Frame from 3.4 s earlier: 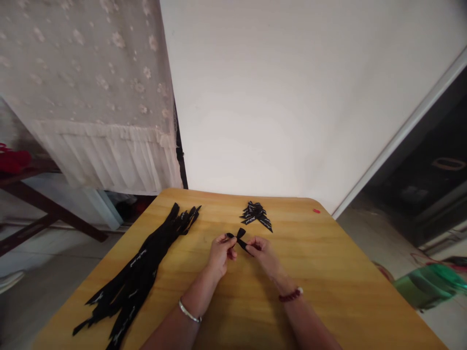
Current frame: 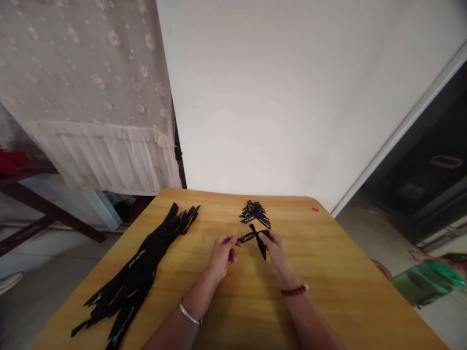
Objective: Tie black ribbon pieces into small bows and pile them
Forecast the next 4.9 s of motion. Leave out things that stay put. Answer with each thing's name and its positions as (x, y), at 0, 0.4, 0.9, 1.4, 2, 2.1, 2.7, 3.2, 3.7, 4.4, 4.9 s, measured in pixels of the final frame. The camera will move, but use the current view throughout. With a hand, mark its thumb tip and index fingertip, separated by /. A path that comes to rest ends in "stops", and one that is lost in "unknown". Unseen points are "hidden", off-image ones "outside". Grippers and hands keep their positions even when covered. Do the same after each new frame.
black ribbon bow with white lettering: (256, 234) (249, 239) (246, 244) (245, 243) (244, 243) (244, 243) (247, 243) (246, 244) (245, 245) (246, 244) (253, 240)
left hand: (239, 236)/(237, 240) (235, 233)/(233, 230) (247, 247)/(245, 245) (245, 245)/(241, 247) (244, 245)/(240, 246) (245, 246)/(241, 247) (246, 244)/(243, 241) (245, 244)/(240, 246) (243, 238)/(239, 247) (245, 243)/(240, 246) (239, 238)/(239, 244)
right hand: (259, 233)/(261, 238) (251, 238)/(255, 245) (247, 242)/(248, 246) (244, 247)/(245, 247) (244, 246)/(246, 248) (245, 245)/(248, 248) (248, 242)/(252, 250) (245, 244)/(250, 250) (245, 245)/(248, 250) (246, 245)/(250, 249) (255, 238)/(258, 244)

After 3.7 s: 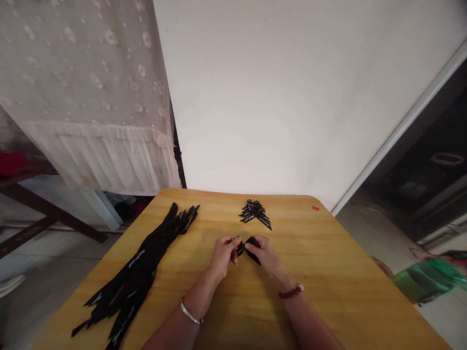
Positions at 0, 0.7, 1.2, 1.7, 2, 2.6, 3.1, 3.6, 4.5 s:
black ribbon bow with white lettering: (245, 244) (246, 243) (253, 239) (261, 223) (258, 216) (257, 217) (257, 215) hidden hidden
right hand: (244, 244)/(248, 249) (246, 244)/(250, 248) (255, 237)/(257, 243) (265, 222)/(267, 227) (260, 216)/(264, 220) (258, 216)/(260, 219) (262, 207)/(264, 210) (245, 222)/(252, 208) (243, 226)/(250, 211)

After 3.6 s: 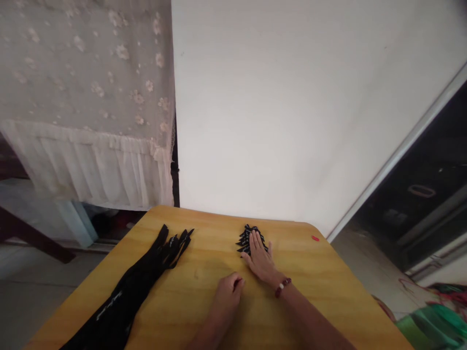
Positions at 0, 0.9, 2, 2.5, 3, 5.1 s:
left hand: (242, 280)/(243, 292) (242, 282)/(242, 294) (242, 281)/(242, 293) (242, 281)/(241, 293) (242, 282)/(244, 292) (188, 242)/(189, 248)
right hand: (244, 252)/(251, 235) (241, 257)/(249, 238) (239, 235)/(247, 225) (237, 237)/(246, 225) (260, 246)/(256, 240) (252, 286)/(248, 282)

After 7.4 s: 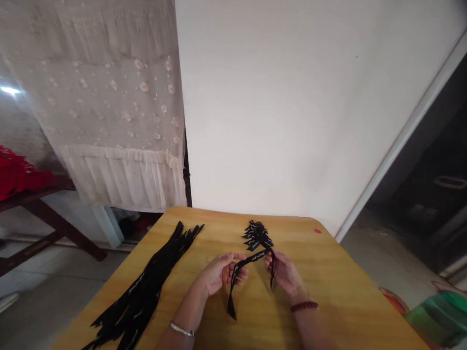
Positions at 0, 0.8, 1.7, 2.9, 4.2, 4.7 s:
left hand: (234, 254)/(245, 258) (234, 265)/(237, 259) (230, 260)/(232, 253) (227, 253)/(228, 248) (232, 251)/(232, 247) (234, 251)/(234, 250)
right hand: (273, 251)/(273, 254) (273, 252)/(272, 253) (270, 254)/(269, 254) (270, 255)/(263, 244) (270, 252)/(270, 249) (272, 251)/(272, 250)

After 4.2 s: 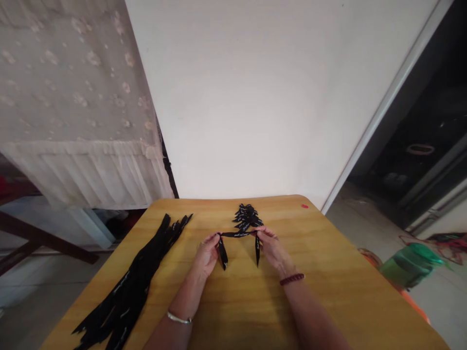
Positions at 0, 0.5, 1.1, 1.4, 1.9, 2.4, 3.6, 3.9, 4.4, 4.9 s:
black ribbon strip with white lettering: (238, 234) (240, 239) (240, 233) (237, 239) (236, 235) (237, 237) (236, 254) stops
left hand: (221, 237)/(220, 233) (222, 237)/(223, 236) (221, 236)/(220, 235) (219, 238)/(217, 235) (218, 237)/(219, 234) (218, 239)/(217, 234) (226, 245)/(228, 238) (227, 243)/(228, 241) (228, 245)/(230, 241) (232, 247)/(236, 245)

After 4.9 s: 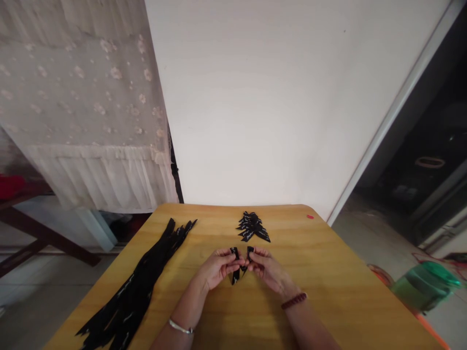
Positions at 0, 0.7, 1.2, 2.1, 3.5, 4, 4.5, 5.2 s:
left hand: (236, 256)/(240, 254) (234, 249)/(239, 253) (235, 249)/(237, 253) (234, 250)/(235, 250) (240, 262)/(239, 261) (240, 254)/(239, 255) (241, 260)/(240, 259) (242, 266)/(240, 263)
right hand: (249, 254)/(249, 256) (253, 247)/(247, 251) (251, 248)/(248, 253) (254, 248)/(253, 249) (239, 266)/(233, 250) (242, 251)/(238, 254) (244, 253)/(243, 261) (241, 258)/(244, 262)

